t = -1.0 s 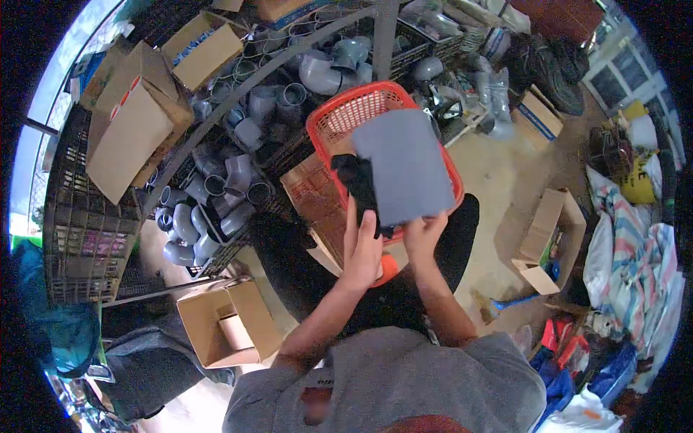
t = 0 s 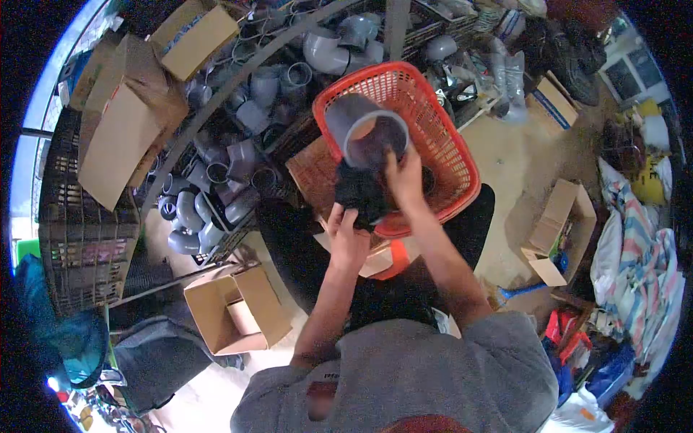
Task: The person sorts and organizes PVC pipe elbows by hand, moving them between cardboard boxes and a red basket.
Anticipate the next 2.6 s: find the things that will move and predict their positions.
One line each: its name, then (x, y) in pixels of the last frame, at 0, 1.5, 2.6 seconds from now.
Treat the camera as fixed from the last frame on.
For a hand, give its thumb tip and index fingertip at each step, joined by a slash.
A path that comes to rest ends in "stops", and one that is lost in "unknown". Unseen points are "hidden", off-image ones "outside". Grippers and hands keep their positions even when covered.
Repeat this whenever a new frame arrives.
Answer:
large grey PVC coupling: (368, 132) (412, 150) (412, 150)
black wiping cloth: (360, 192) hidden (389, 188)
grey PVC pipe fitting: (252, 117) (260, 118) (397, 230)
left hand: (356, 206)/(350, 183) (257, 124)/(249, 116) (412, 216)/(429, 204)
right hand: (388, 150)/(392, 134) (471, 198)/(473, 190) (420, 192)/(398, 177)

